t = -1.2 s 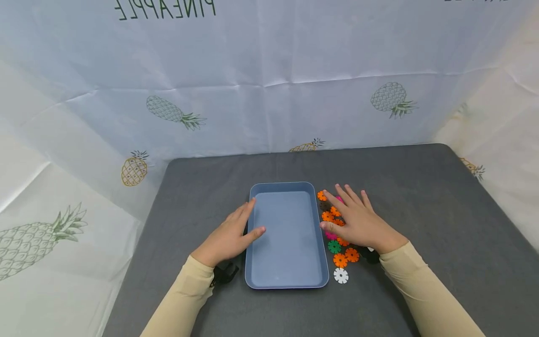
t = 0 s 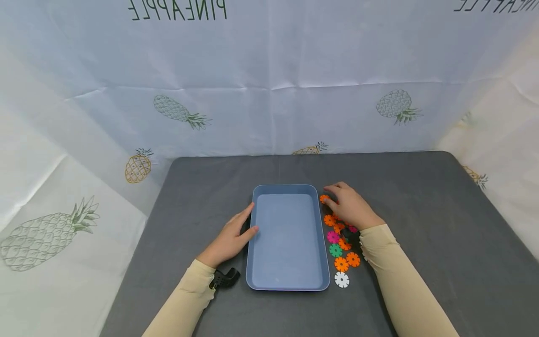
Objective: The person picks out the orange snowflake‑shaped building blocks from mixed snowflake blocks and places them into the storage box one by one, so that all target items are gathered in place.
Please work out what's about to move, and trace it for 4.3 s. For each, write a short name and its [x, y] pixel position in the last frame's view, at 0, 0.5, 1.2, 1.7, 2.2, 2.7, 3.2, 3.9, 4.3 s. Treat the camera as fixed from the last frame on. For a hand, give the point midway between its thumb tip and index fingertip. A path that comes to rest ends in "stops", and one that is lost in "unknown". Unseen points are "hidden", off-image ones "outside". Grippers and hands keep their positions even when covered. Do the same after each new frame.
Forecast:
orange snowflake block: [324, 198] [324, 198] [325, 199] [323, 190] [309, 186] [288, 184] [270, 183] [262, 193] [262, 195]
right hand: [326, 196] [327, 201] [327, 199] [329, 191] [314, 186] [291, 184] [274, 184] [264, 193] [265, 194]

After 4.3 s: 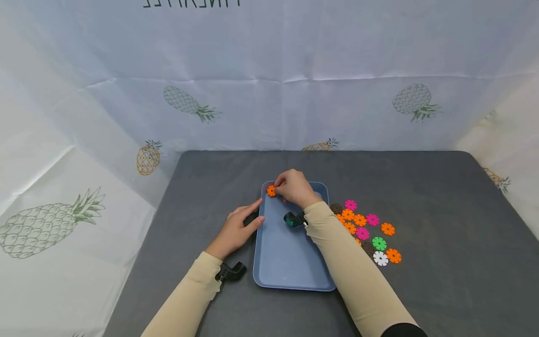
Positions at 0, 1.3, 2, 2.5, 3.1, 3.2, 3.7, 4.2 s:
right hand: [274, 191] [273, 197] [271, 197] [281, 193] [306, 199] [311, 200] [332, 208] [340, 221]

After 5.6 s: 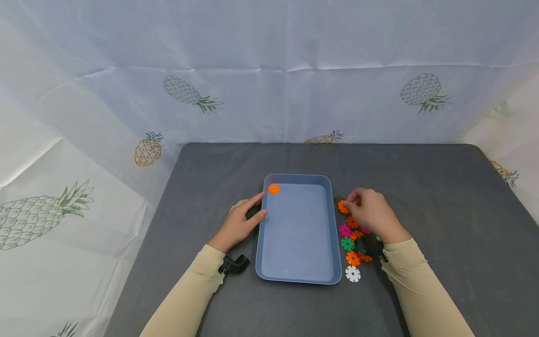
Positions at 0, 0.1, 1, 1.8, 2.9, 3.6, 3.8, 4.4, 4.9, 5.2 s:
orange snowflake block: [344, 206] [344, 204] [320, 185] [292, 185] [274, 198] stops
right hand: [349, 206] [351, 204] [325, 184] [296, 185] [277, 196] [275, 200] [275, 199] [274, 199] [279, 191] [278, 190]

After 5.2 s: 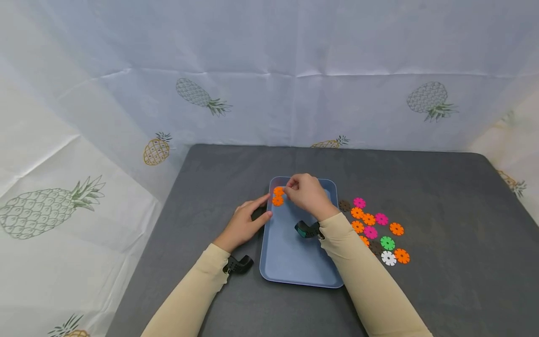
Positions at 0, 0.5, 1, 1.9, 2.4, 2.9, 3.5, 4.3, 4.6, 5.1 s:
orange snowflake block: [358, 227] [358, 227] [358, 227] [358, 227] [358, 227] [358, 227] [358, 226] [349, 208] [342, 203] [325, 199]
right hand: [285, 192] [292, 197] [308, 201] [340, 208] [352, 223] [357, 227] [361, 228] [356, 212] [349, 205] [331, 200]

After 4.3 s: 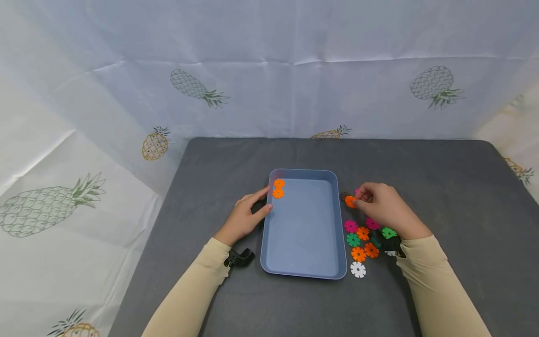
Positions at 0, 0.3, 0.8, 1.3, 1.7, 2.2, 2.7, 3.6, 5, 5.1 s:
orange snowflake block: [350, 201] [343, 196] [326, 193] [303, 196] [292, 198] [281, 204] stops
right hand: [357, 205] [350, 198] [332, 193] [309, 196] [295, 200] [284, 203] [283, 205] [280, 205] [290, 202] [292, 202]

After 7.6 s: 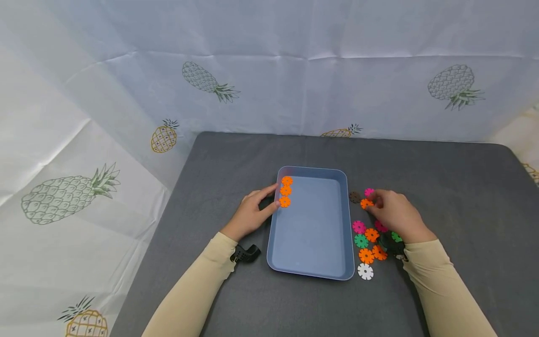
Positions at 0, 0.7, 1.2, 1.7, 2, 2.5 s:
orange snowflake block: [366, 203] [366, 204] [358, 199] [348, 193] [333, 192] [310, 195]
right hand: [370, 207] [371, 207] [366, 206] [356, 197] [340, 195] [316, 197]

